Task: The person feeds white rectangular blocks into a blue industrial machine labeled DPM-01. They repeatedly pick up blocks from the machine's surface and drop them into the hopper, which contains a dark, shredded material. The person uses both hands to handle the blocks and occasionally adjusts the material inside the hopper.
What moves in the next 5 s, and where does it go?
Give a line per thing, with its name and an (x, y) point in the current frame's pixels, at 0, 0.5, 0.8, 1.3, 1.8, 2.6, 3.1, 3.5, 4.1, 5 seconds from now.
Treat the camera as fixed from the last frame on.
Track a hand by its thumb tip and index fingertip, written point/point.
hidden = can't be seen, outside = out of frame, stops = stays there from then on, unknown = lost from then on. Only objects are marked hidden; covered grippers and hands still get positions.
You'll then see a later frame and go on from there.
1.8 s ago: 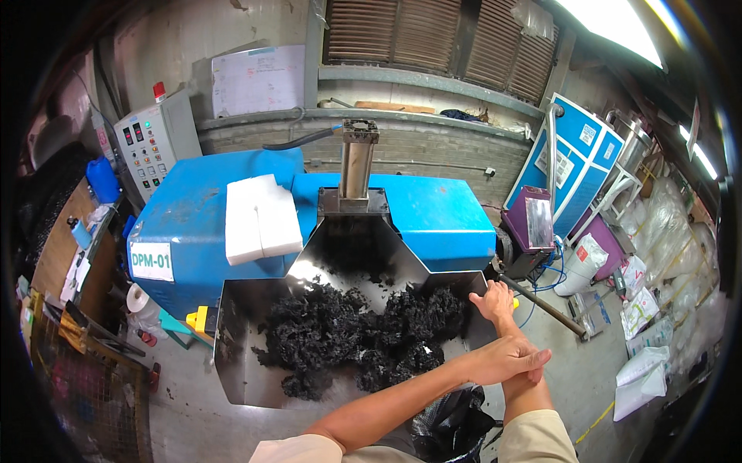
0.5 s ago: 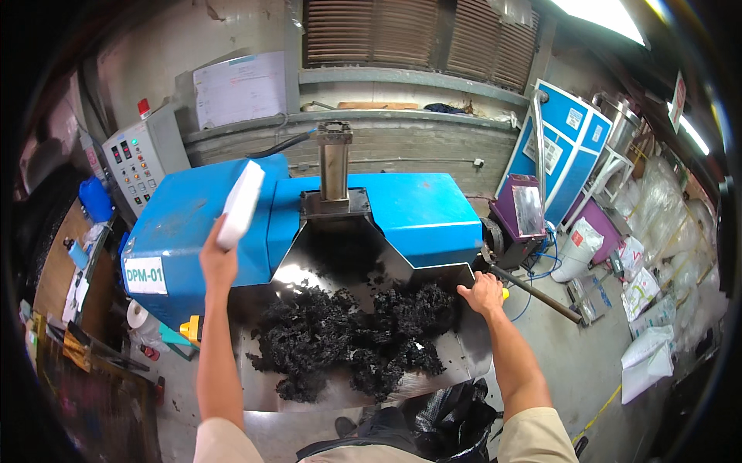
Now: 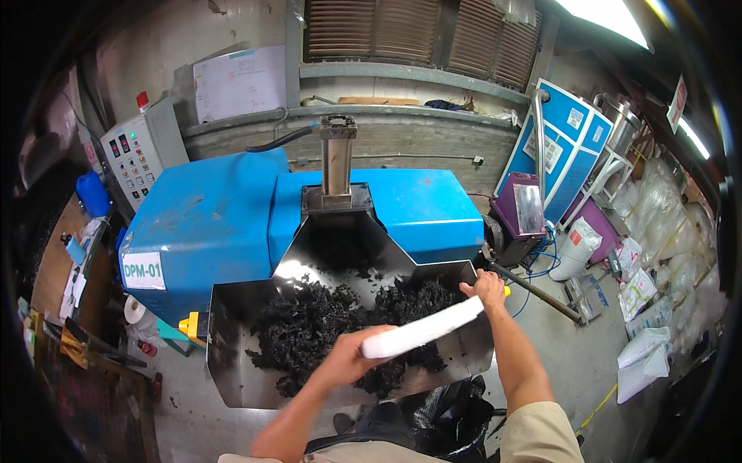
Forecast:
white foam block with handwriting: (423, 329) (369, 310) (328, 291) (342, 302) (361, 307) (300, 241) (210, 218) (247, 212) (347, 261) (338, 259)
left hand: (383, 356)/(390, 329) (322, 331)/(321, 320) (277, 314)/(273, 298) (307, 334)/(303, 314) (343, 335)/(347, 309) (284, 266)/(274, 252) (197, 239)/(177, 213) (229, 240)/(215, 217) (347, 271)/(345, 246) (339, 268)/(344, 246)

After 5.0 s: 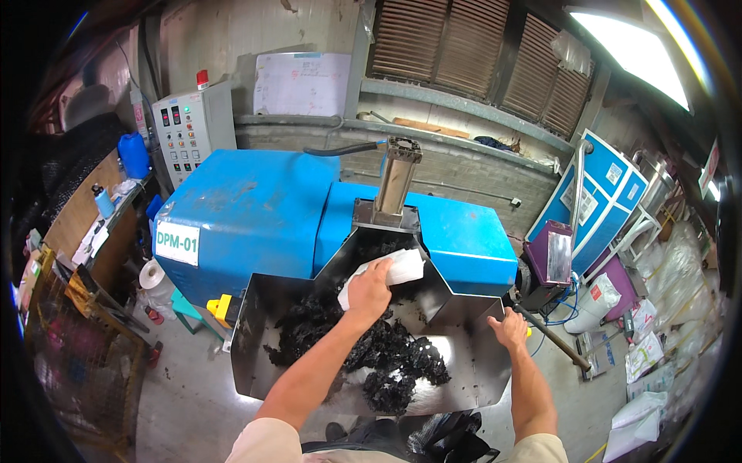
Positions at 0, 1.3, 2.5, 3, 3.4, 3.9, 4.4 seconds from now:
white foam block with handwriting: (390, 273) (393, 277) (381, 268) (372, 247) (385, 276) (385, 261) (391, 264)
left hand: (383, 282)/(392, 262) (390, 292)/(399, 273) (373, 289)/(378, 270) (362, 262)/(356, 248) (379, 291)/(387, 269) (382, 274)/(386, 251) (390, 280)/(392, 258)

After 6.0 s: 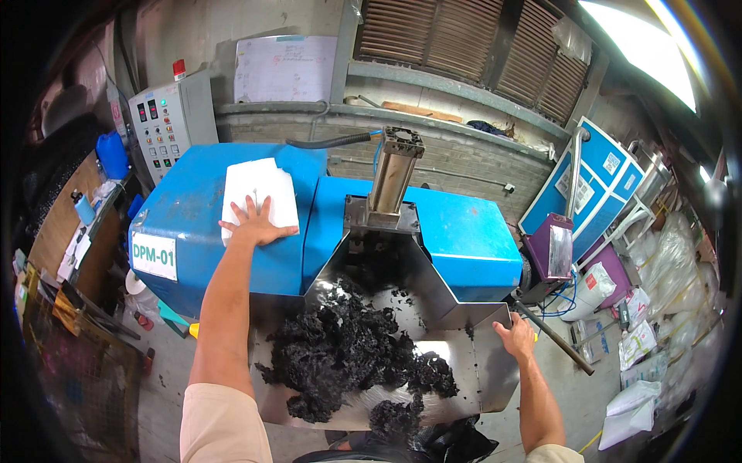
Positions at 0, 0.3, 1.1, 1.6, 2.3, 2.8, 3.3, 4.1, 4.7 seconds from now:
right hand: (496, 325)/(509, 318) (497, 325)/(511, 318) (490, 333)/(507, 312) (407, 422)/(388, 397) (505, 329)/(532, 305) (498, 312)/(507, 311) stops

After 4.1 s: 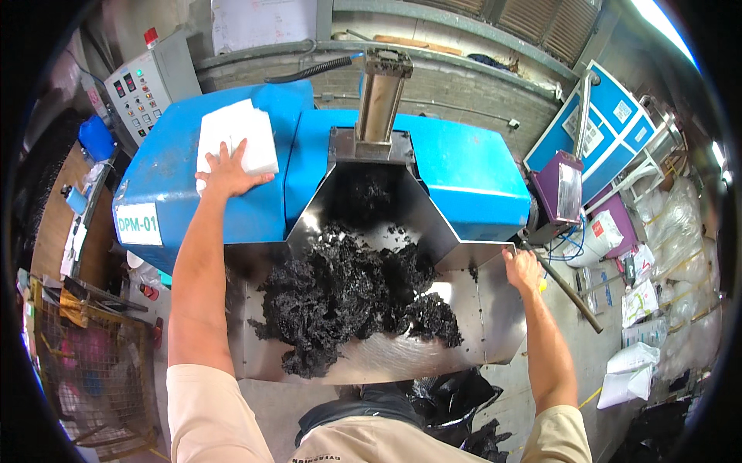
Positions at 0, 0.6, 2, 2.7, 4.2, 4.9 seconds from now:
white foam block with handwriting: (236, 141) (236, 141) (349, 189) (378, 217) (372, 204) (385, 220)
left hand: (270, 180)/(242, 140) (236, 201)/(244, 163) (325, 207)/(329, 185) (365, 226)/(372, 215) (346, 217)/(353, 209) (353, 230)/(361, 215)

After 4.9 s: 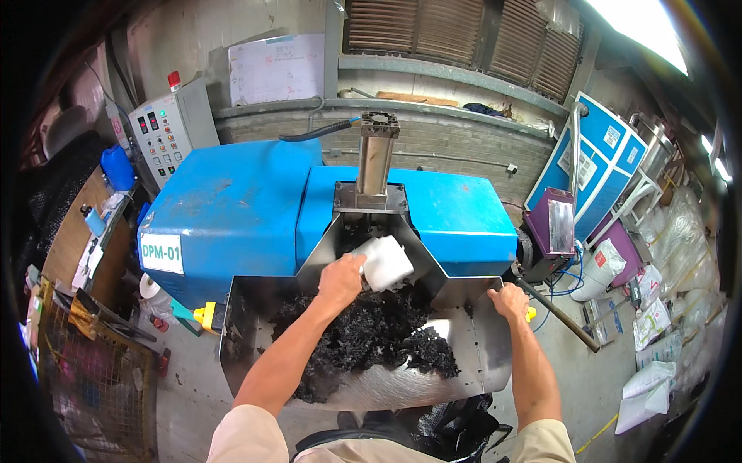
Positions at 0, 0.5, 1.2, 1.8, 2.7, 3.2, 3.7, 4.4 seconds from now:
white foam block with handwriting: (383, 262) (317, 244) (251, 236) (366, 262) (376, 247) (361, 231) (376, 236) (364, 251)
left hand: (355, 271)/(362, 257) (289, 289)/(282, 265) (217, 279)/(225, 262) (350, 282)/(354, 258) (359, 269)/(366, 248) (339, 248)/(342, 225) (358, 260)/(363, 237) (340, 260)/(357, 244)
right hand: (490, 292)/(504, 292) (490, 291)/(504, 293) (489, 291)/(503, 291) (488, 292)/(502, 291) (492, 293)/(504, 290) (492, 291)/(503, 289) (491, 293)/(503, 290) (486, 286)/(505, 272)

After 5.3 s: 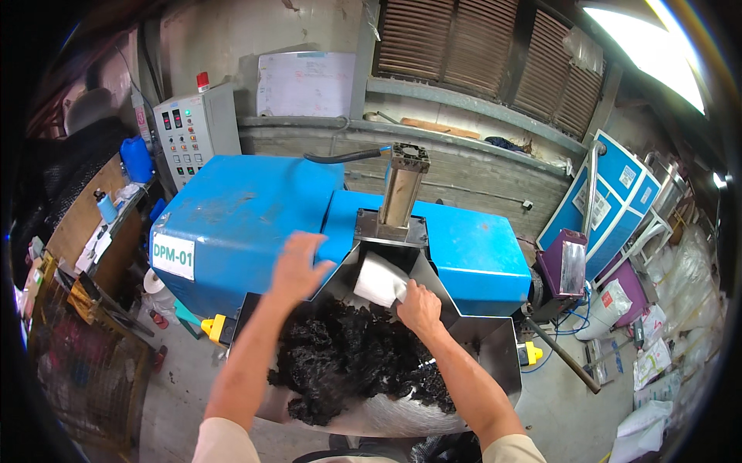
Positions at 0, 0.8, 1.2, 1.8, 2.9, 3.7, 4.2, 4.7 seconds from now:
white foam block with handwriting: (381, 281) (444, 297) (532, 314) (515, 321) (511, 352) (514, 333) (514, 329) (509, 334)
left hand: (334, 270)/(322, 240) (303, 260)/(266, 232) (302, 261)/(266, 231) (300, 262)/(264, 233) (298, 263)/(265, 234) (292, 256)/(256, 233) stops
right hand: (404, 300)/(411, 290) (465, 327)/(477, 310) (532, 352)/(554, 339) (535, 346)/(534, 346) (524, 390)/(522, 378) (529, 370)/(540, 360) (530, 367)/(541, 355) (523, 377)/(541, 360)

